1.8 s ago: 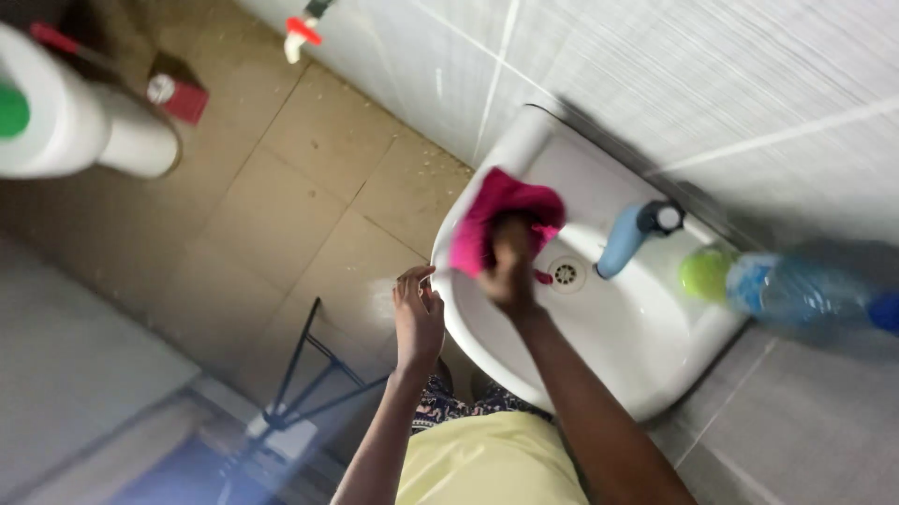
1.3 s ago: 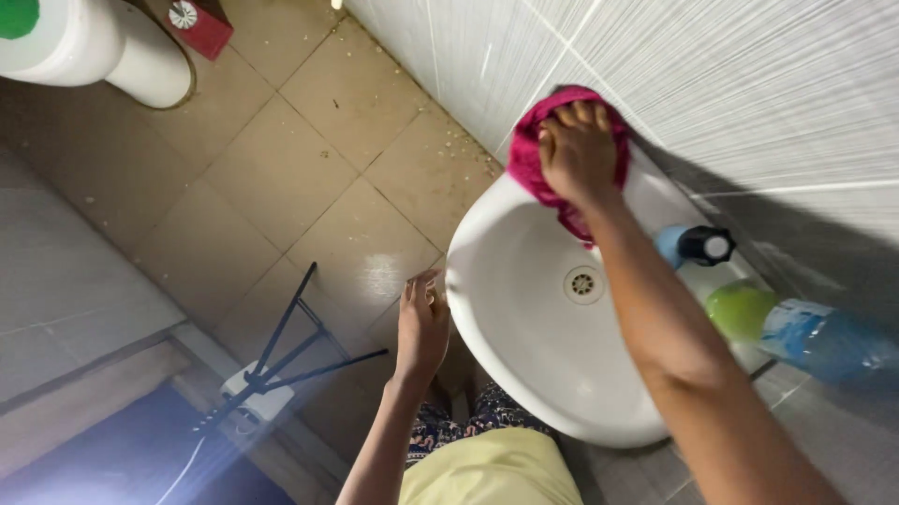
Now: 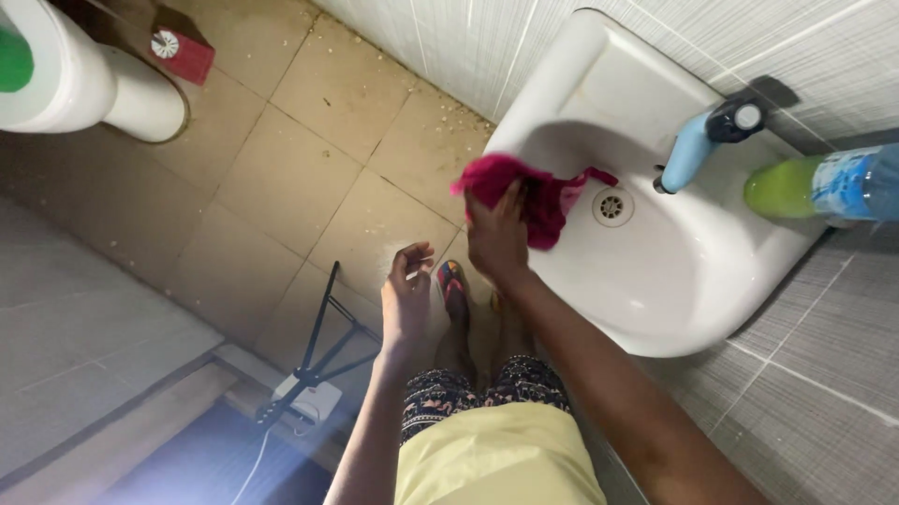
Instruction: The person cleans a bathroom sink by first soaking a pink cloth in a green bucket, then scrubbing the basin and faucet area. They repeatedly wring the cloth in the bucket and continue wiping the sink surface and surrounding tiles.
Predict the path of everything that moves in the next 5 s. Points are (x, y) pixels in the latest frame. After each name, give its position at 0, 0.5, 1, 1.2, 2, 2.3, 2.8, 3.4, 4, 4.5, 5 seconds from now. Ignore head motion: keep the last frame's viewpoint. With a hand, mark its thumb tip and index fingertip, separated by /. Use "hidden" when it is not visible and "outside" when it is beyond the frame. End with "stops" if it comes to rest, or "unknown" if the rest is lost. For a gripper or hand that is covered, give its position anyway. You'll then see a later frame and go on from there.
pink cloth: (520, 196) (531, 206) (637, 299) (623, 288) (556, 217) (632, 303) (769, 243) (700, 265) (537, 207) (666, 260) (538, 204)
left hand: (421, 269)/(424, 248) (465, 256)/(472, 236) (452, 248)/(462, 230) (446, 247)/(457, 229) (468, 225)/(478, 208) (520, 220)/(534, 204) (558, 249)/(572, 238) (533, 232)/(546, 218) (473, 226)/(486, 210) (514, 216)/(526, 203) (492, 226)/(488, 209)
right hand: (471, 224)/(468, 187) (505, 278)/(508, 237) (644, 346)/(646, 303) (624, 340)/(620, 288) (505, 258)/(536, 220) (639, 350)/(667, 312) (754, 274)/(807, 254) (693, 294)/(718, 268) (496, 223)/(502, 213) (671, 280)/(691, 250) (507, 153)/(507, 157)

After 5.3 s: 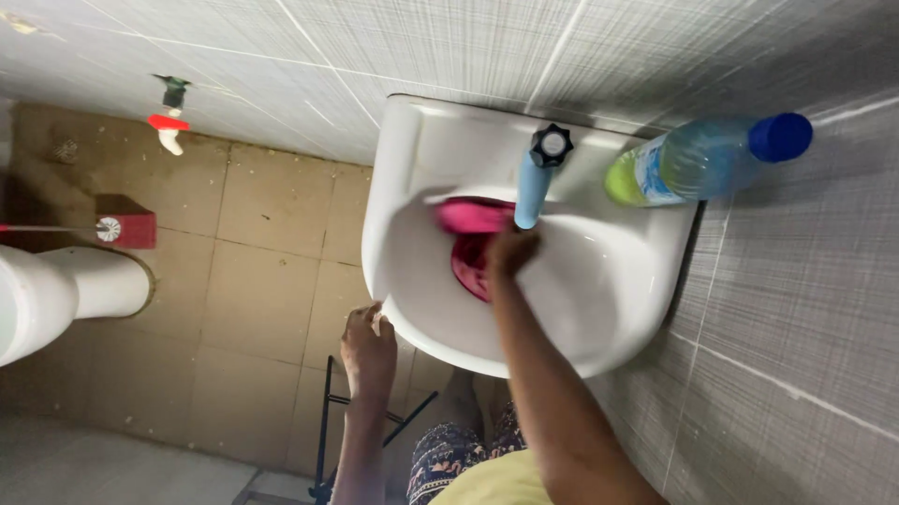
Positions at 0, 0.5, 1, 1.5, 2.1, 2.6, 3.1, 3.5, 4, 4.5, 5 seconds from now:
pink cloth: (475, 241) (476, 223) (547, 241) (508, 240) (567, 252) (522, 271) (508, 258) (563, 260) (492, 223) (528, 310) (599, 309)
right hand: (509, 210)/(519, 221) (487, 200)/(521, 206) (544, 246)/(557, 237) (462, 239)/(473, 236) (528, 266)/(545, 257) (515, 295)/(502, 276) (485, 285)/(480, 263) (520, 265)/(528, 253) (523, 243)/(514, 226) (488, 339)/(499, 323) (576, 331)/(591, 324)

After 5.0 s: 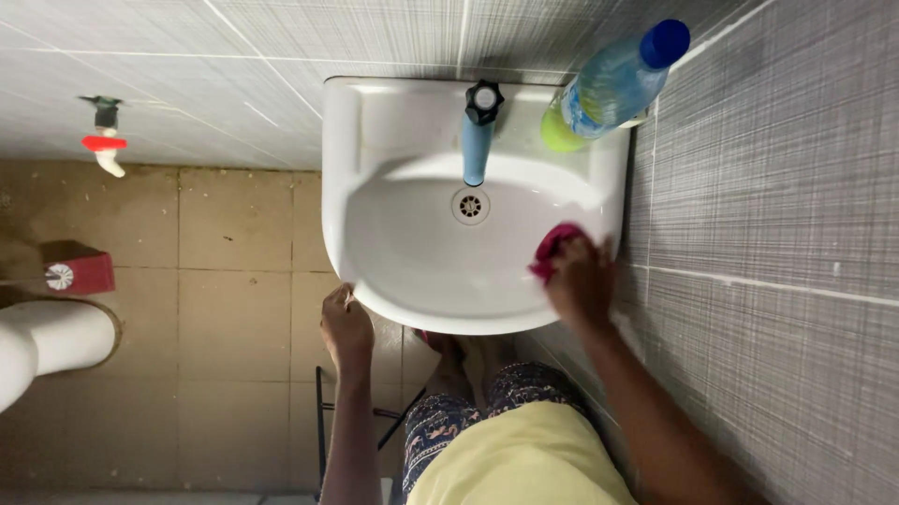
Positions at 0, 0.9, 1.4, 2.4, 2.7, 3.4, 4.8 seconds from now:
pink cloth: (559, 250) (390, 211) (504, 215) (376, 258) (341, 219) (348, 136) (375, 143)
left hand: (349, 302)/(348, 285) (350, 317)/(346, 287) (353, 305)/(347, 283) (343, 317)/(343, 286) (348, 324)/(308, 294) (343, 302)/(309, 270) (331, 256)/(316, 222)
right hand: (541, 274)/(555, 265) (366, 223)/(370, 212) (465, 225)/(474, 205) (369, 281)/(370, 260) (342, 252)/(328, 216) (345, 165)/(349, 133) (360, 164)/(364, 134)

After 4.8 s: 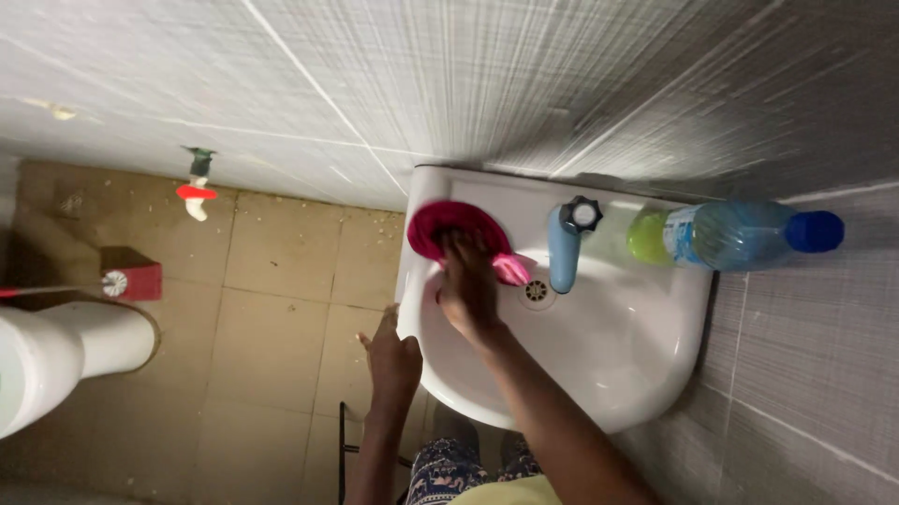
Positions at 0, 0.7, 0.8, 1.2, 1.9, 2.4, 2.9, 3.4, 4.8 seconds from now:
pink cloth: (461, 236) (437, 235) (394, 218) (427, 282) (389, 315) (472, 375) (478, 414) (558, 419) (610, 439)
left hand: (405, 343)/(392, 305) (364, 395)/(348, 353) (359, 406)/(341, 362) (334, 439)/(317, 395) (366, 498)/(349, 455) outside/(367, 464) (406, 474)/(406, 434) (433, 457)/(428, 415) (395, 469)/(393, 436)
right hand: (444, 254)/(451, 225) (439, 255)/(434, 231) (387, 240)/(392, 210) (386, 315)/(395, 313) (393, 337)/(390, 311) (460, 415)/(451, 389) (489, 429)/(452, 422) (536, 450)/(546, 416) (640, 399)/(613, 376)

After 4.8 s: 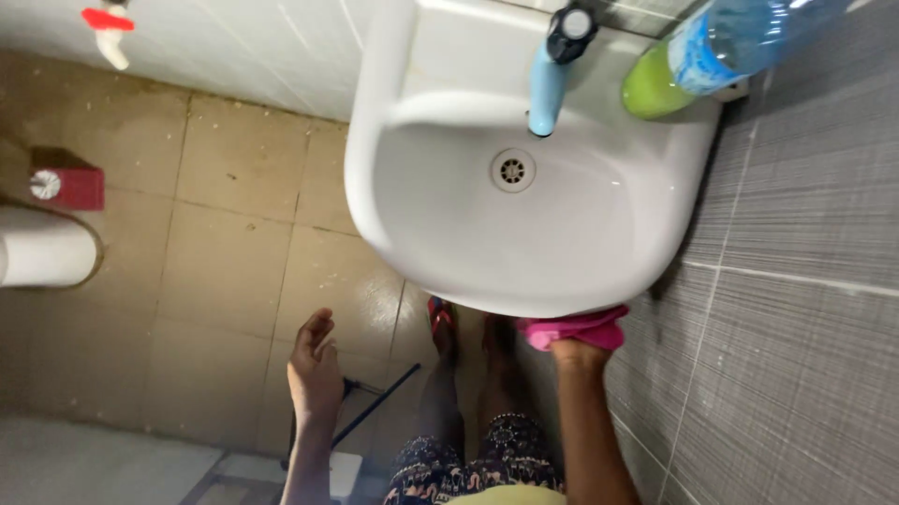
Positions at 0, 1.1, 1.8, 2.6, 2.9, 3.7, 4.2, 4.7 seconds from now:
pink cloth: (573, 330) (465, 343) (700, 176) (676, 171) (677, 141) (670, 179) (603, 305) (672, 288)
blue-capped plastic bottle of green liquid: (719, 46) (719, 46) (719, 46) (719, 29) (722, 29) (714, 36) (701, 154) (632, 154)
small white plastic holder: (733, 90) (733, 90) (733, 90) (733, 90) (732, 68) (688, 141) (639, 276) hidden
left hand: (327, 344)/(327, 310) (359, 316)/(357, 272) (574, 198)/(591, 148) (785, 49)/outside (784, 58)/outside (776, 67)/outside (769, 211)/(795, 80) (709, 208)/(693, 87)
right hand: (609, 287)/(582, 262) (502, 281)/(478, 268) (670, 181)/(701, 159) (721, 108)/(741, 101) (731, 69)/(761, 49) (748, 144)/(727, 133) (660, 290)/(637, 276) (744, 280)/(716, 253)

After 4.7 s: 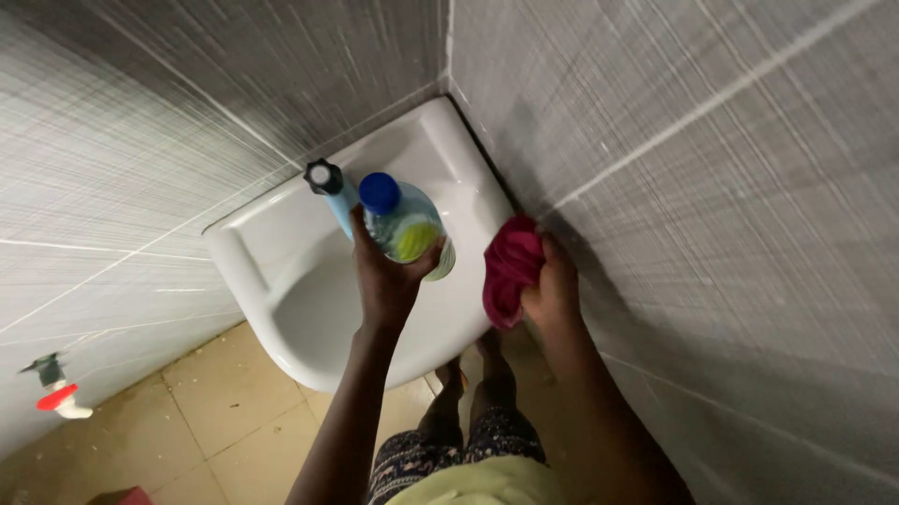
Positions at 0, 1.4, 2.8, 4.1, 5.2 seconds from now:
pink cloth: (511, 269) (434, 123) (420, 157) (429, 202) (412, 274)
blue-capped plastic bottle of green liquid: (405, 227) (285, 192) (287, 190) (227, 247) (235, 326)
left hand: (444, 241)/(372, 197) (324, 178)/(223, 153) (329, 176)/(227, 151) (268, 232)/(169, 221) (253, 311)/(165, 329)
right hand: (542, 231)/(517, 226) (432, 142)/(417, 112) (417, 189)/(410, 157) (440, 195)/(457, 188) (412, 290)/(410, 270)

